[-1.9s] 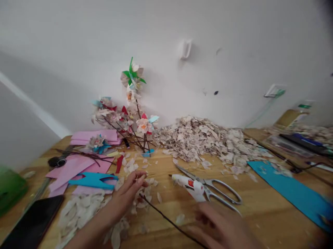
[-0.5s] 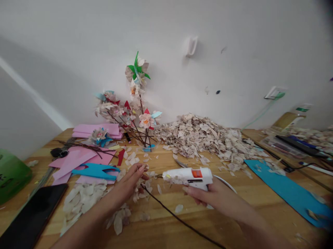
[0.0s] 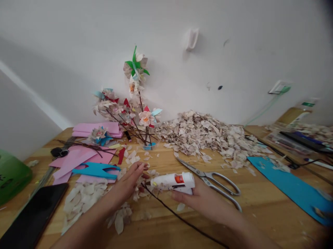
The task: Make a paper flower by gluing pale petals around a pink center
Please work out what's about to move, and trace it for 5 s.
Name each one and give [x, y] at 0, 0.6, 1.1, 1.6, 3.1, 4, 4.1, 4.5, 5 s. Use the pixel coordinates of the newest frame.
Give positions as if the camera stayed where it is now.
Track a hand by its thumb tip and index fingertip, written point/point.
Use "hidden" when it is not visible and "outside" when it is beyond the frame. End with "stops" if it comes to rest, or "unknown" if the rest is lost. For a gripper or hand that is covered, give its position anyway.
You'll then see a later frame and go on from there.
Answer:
white hot glue gun: [176, 183] [175, 182] [174, 181] [175, 182] [171, 211] [173, 208] [173, 208] [173, 208] [176, 204]
twig with pale petal flower: [171, 211] [170, 210] [170, 210] [170, 210] [143, 189] [143, 190] [143, 190] [143, 190] [147, 192]
right hand: [170, 196]/[161, 178] [167, 193]/[158, 180] [167, 193]/[159, 177] [168, 195]/[159, 183] [175, 205]/[178, 210] [175, 204]/[181, 210] [175, 203]/[181, 209] [174, 205]/[179, 210] [177, 203]/[183, 207]

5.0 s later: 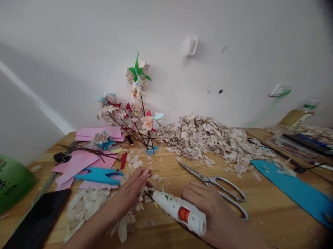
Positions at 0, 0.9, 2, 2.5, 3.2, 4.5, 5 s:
white hot glue gun: [181, 212] [188, 178] hidden [196, 180] [200, 184] stops
twig with pale petal flower: [151, 199] [171, 216] [172, 218] [172, 217] stops
left hand: [148, 168]/[153, 172] [147, 166]/[152, 172] [146, 167]/[152, 173] [147, 167]/[152, 173] [147, 167]/[152, 173] [143, 164]/[148, 166] [145, 165]/[150, 168]
right hand: [182, 210]/[188, 214] [179, 183]/[182, 202] unknown

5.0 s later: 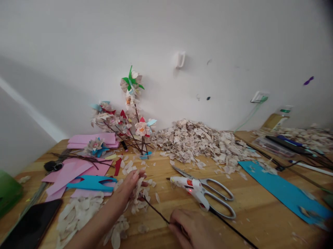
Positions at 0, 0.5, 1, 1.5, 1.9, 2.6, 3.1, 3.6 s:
twig with pale petal flower: [164, 218] [164, 215] [169, 205] [170, 205] [162, 175] [160, 166] [160, 164] [159, 167]
left hand: [138, 170]/[144, 173] [130, 166]/[138, 166] [113, 159]/[125, 161] [118, 160]/[126, 163] [118, 160]/[123, 165] [121, 163]/[130, 164] [118, 163]/[127, 161] [119, 165]/[127, 163]
right hand: [175, 223]/[171, 231] [175, 222]/[173, 230] [184, 214]/[183, 221] [178, 212]/[183, 215] [171, 178]/[174, 184] [167, 168]/[168, 171] [162, 168]/[163, 168] [163, 171]/[163, 171]

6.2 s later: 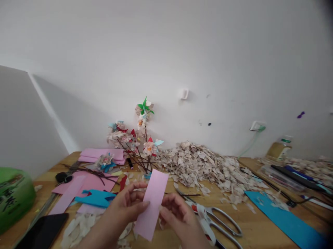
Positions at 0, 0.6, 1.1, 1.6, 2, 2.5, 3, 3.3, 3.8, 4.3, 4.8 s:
pink paper strip: [152, 205] [159, 212] [160, 201] [160, 196] [159, 200] [159, 209] [159, 211] [159, 213] [161, 206] [160, 204] [162, 201]
left hand: [152, 200]/[148, 188] [157, 212]/[155, 191] [166, 211]/[161, 187] [159, 209]/[160, 208] [158, 204]/[149, 199] [161, 213]/[152, 190] [160, 213]/[152, 189] [161, 212]/[154, 191] [166, 219]/[158, 197] [157, 209]/[161, 199] [170, 219]/[165, 203]
right hand: [160, 206]/[159, 204] [164, 204]/[163, 205] [166, 202]/[163, 200] [163, 210]/[166, 208] [159, 207]/[166, 206] [160, 206]/[168, 191] [161, 205]/[169, 196] [161, 204]/[169, 198] [164, 198]/[172, 195] [164, 197]/[173, 194] [167, 193]/[176, 192]

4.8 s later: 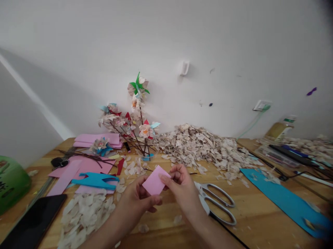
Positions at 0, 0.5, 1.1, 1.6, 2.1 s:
pink paper strip: [156, 181] [160, 178] [145, 198] [146, 194] [134, 179]
left hand: [165, 198]/[160, 183] [152, 205]/[151, 167] [153, 193]/[143, 197] [154, 190]/[151, 190] [140, 174]/[135, 177]
right hand: [161, 173]/[171, 172] [163, 172]/[169, 172] [146, 197]/[148, 190] [152, 184]/[156, 187] [213, 178]/[212, 173]

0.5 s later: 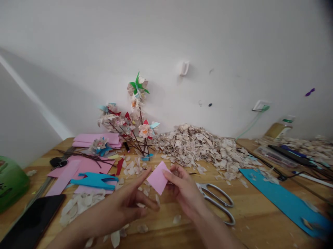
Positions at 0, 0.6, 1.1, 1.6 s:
pink paper strip: [159, 178] [144, 198] [145, 194] [133, 179]
left hand: [151, 206]/[150, 167] [152, 193]/[142, 197] [153, 190]/[150, 190] [139, 174]/[134, 177]
right hand: [163, 172]/[168, 172] [145, 197]/[147, 190] [151, 184]/[155, 188] [212, 178]/[211, 173]

